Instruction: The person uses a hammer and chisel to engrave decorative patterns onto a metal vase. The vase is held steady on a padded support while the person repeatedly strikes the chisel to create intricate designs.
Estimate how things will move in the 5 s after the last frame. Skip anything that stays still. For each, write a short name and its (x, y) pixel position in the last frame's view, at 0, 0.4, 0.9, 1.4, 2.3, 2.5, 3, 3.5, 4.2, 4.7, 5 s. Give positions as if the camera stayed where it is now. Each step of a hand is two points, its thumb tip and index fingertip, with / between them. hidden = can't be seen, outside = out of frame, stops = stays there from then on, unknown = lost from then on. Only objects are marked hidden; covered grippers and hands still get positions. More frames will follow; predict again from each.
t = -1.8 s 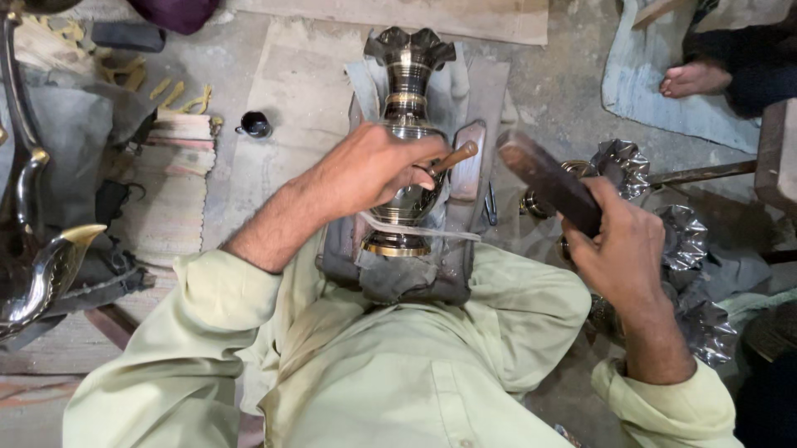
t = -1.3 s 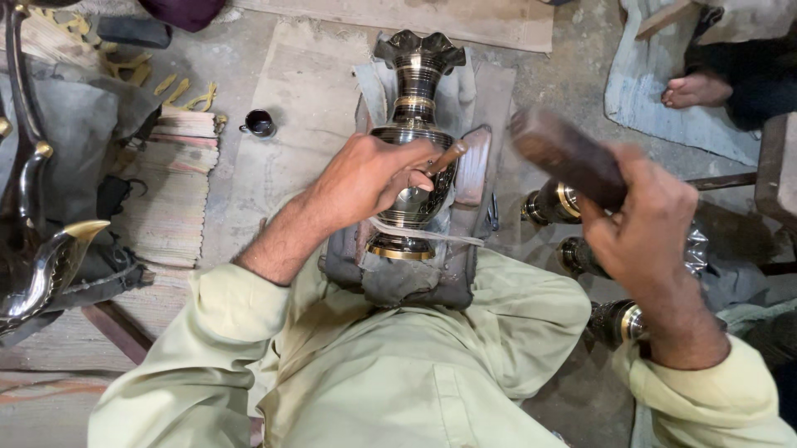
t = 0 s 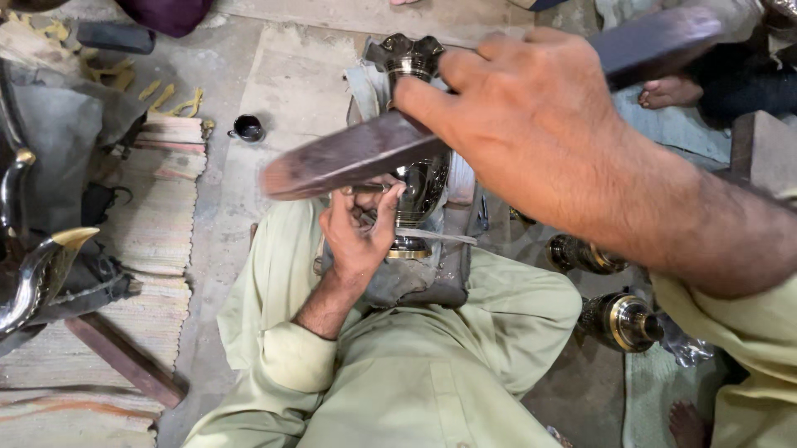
dark wooden mallet stick: (498, 106) (543, 99) (527, 102) (579, 85) (642, 164) (615, 179) (582, 216) (592, 204) (599, 110) (558, 93) (569, 128)
small chisel with brown handle: (374, 188) (384, 190) (389, 174) (388, 164) (453, 156) (464, 156) (464, 158) (467, 162) (415, 146) (392, 163) (352, 149)
left hand: (395, 189)/(375, 182) (400, 188)/(379, 190) (398, 176)/(382, 168) (407, 172)/(390, 166) (440, 175)/(446, 147) (444, 178)/(461, 152) (449, 181)/(458, 155) (438, 183)/(453, 162) (417, 170)/(409, 138) (409, 175)/(390, 171) (379, 165)/(366, 139)
right hand: (456, 120)/(433, 101) (457, 123)/(424, 89) (504, 131)/(464, 84) (529, 96)/(508, 82) (599, 179)/(606, 131) (590, 194)/(603, 158) (575, 226)/(582, 197) (580, 210)/(595, 181) (575, 125)/(556, 80) (502, 95)/(479, 69) (555, 141)/(535, 108)

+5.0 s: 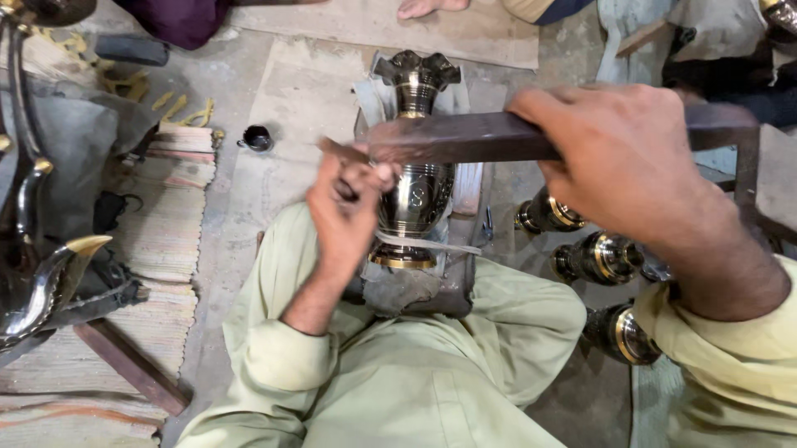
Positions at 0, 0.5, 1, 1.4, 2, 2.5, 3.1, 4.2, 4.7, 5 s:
dark wooden mallet stick: (567, 134) (583, 193) (599, 171) (579, 113) (533, 100) (531, 94) (571, 128) (602, 190) (572, 238) (590, 251)
small chisel with brown handle: (352, 154) (458, 167) (451, 161) (415, 160) (386, 173) (375, 172) (408, 189) (473, 163) (483, 195) (483, 206)
left hand: (379, 170)/(366, 145) (431, 188)/(444, 165) (432, 182)/(442, 154) (418, 179)/(410, 157) (403, 180)/(382, 175) (397, 179)/(375, 169) (421, 186)/(410, 180) (451, 191)/(465, 164) (455, 210)/(475, 190) (452, 217)/(475, 198)
right hand: (553, 147)/(533, 114) (552, 196)/(576, 177) (581, 188)/(587, 151) (559, 138)/(547, 96) (487, 104)/(460, 84) (492, 114)/(461, 85) (551, 139)/(527, 112) (582, 204)/(597, 172) (558, 245)/(578, 224) (551, 255)/(573, 245)

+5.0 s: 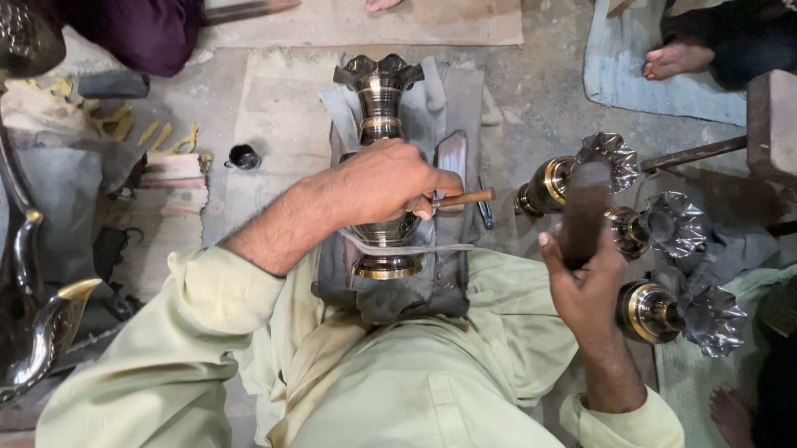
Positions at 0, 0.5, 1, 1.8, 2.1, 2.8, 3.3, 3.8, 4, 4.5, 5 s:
dark wooden mallet stick: (582, 230) (529, 256) (499, 302) hidden hidden (504, 323) (522, 275) (549, 220) (571, 198) (566, 223) (590, 206)
small chisel with brown handle: (461, 199) (382, 140) (370, 201) hidden hidden (439, 272) (410, 145) (467, 148) (481, 156) (492, 179) (487, 146)
left hand: (430, 215)/(451, 192) (390, 180)/(389, 150) (399, 226)/(386, 228) (454, 339)/(465, 329) unknown
right hand: (541, 239)/(563, 226) (515, 257)/(522, 249) (475, 283)/(477, 285) (469, 300)/(470, 294) (472, 313)/(477, 309) (484, 299)/(479, 298) (510, 274)/(501, 257) (523, 234)/(533, 214) (556, 211)/(578, 187) (557, 231)/(576, 209) (554, 221)/(575, 200)

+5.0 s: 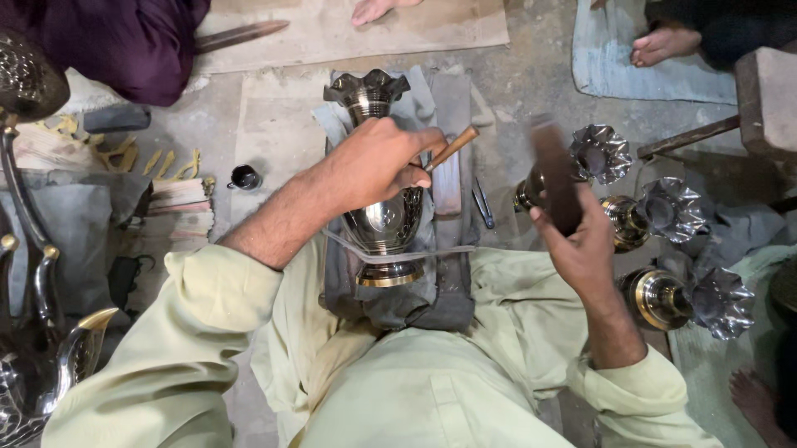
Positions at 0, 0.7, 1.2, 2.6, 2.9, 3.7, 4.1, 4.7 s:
dark wooden mallet stick: (562, 197) (549, 122) (543, 127) (558, 183) (573, 164) (493, 78) (500, 82) (557, 152)
small chisel with brown handle: (450, 149) (409, 149) (394, 135) (441, 165) (429, 158) (364, 172) (351, 142) (417, 160)
left hand: (429, 187)/(439, 150) (406, 179)/(395, 157) (406, 170)/(395, 144) (415, 189)/(425, 167) (414, 185)/(421, 155) (383, 184)/(360, 179) (376, 167)/(363, 155) (405, 187)/(402, 164)
right hand: (529, 215)/(548, 191) (536, 136)/(536, 101) (521, 156)/(535, 125) (547, 189)/(563, 162) (543, 178)/(555, 145) (452, 94)/(422, 67) (482, 112)/(484, 69) (542, 168)/(546, 135)

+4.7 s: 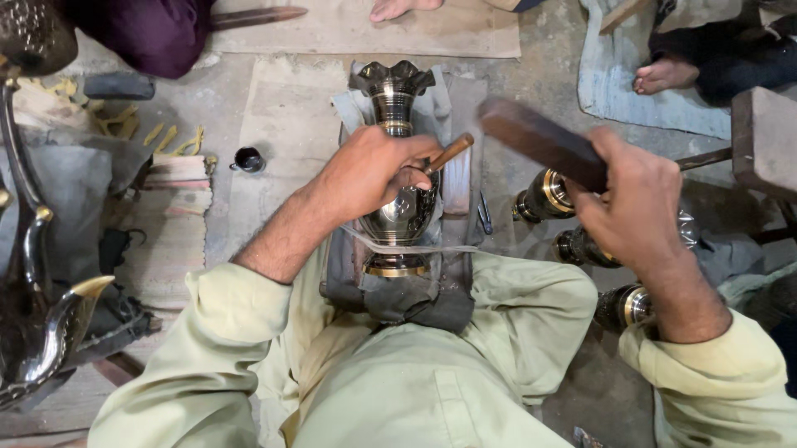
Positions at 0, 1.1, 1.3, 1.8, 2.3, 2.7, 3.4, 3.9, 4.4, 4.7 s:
dark wooden mallet stick: (585, 165) (597, 124) (571, 99) (532, 83) (562, 101) (580, 134) (578, 155) (616, 134) (555, 81) (480, 54)
small chisel with brown handle: (447, 154) (423, 141) (407, 137) (341, 145) (391, 145) (417, 152) (432, 166) (415, 155) (386, 150) (360, 149)
left hand: (430, 180)/(432, 157) (411, 173)/(408, 154) (403, 172)/(397, 144) (376, 159)/(361, 150) (403, 176)/(392, 146) (414, 183)/(409, 151) (414, 187)/(420, 167) (400, 180)/(412, 154) (387, 176)/(387, 145) (383, 173)/(365, 161)
right hand: (568, 179)/(578, 147) (576, 133)/(568, 93) (550, 115)/(540, 70) (518, 107)/(488, 66) (524, 117)/(535, 79) (563, 146)/(563, 114) (565, 172)/(574, 137) (577, 146)/(607, 125) (529, 102)/(518, 62) (478, 82)/(449, 45)

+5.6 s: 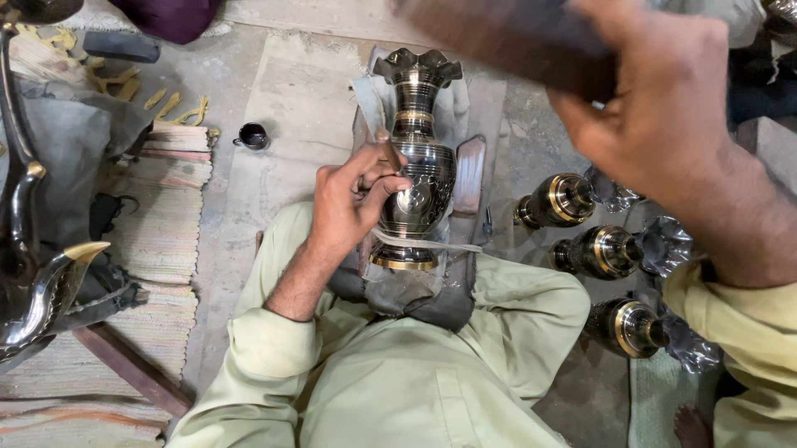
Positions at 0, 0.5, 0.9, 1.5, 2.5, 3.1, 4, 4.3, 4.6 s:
dark wooden mallet stick: (598, 62) (608, 141) (600, 112) (512, 70) (553, 89) (593, 124) (585, 145) (531, 80) (491, 62)
small chisel with brown handle: (391, 153) (427, 167) (394, 142) (369, 158) (384, 163) (408, 162) (367, 161) (366, 168) (358, 173)
left hand: (401, 180)/(398, 158) (394, 189)/(426, 158) (398, 174)/(399, 147) (393, 178)/(381, 163) (391, 183)/(385, 164) (394, 188)/(407, 160) (385, 178)/(377, 160) (384, 181)/(374, 171) (380, 182)/(366, 175)
right hand: (554, 86)/(559, 42) (585, 160)/(577, 119) (571, 134)/(573, 93) (473, 84)/(437, 53) (526, 109)/(487, 73) (569, 147)/(545, 104) (568, 167)/(560, 125) (509, 102)/(488, 68) (451, 91)/(418, 65)

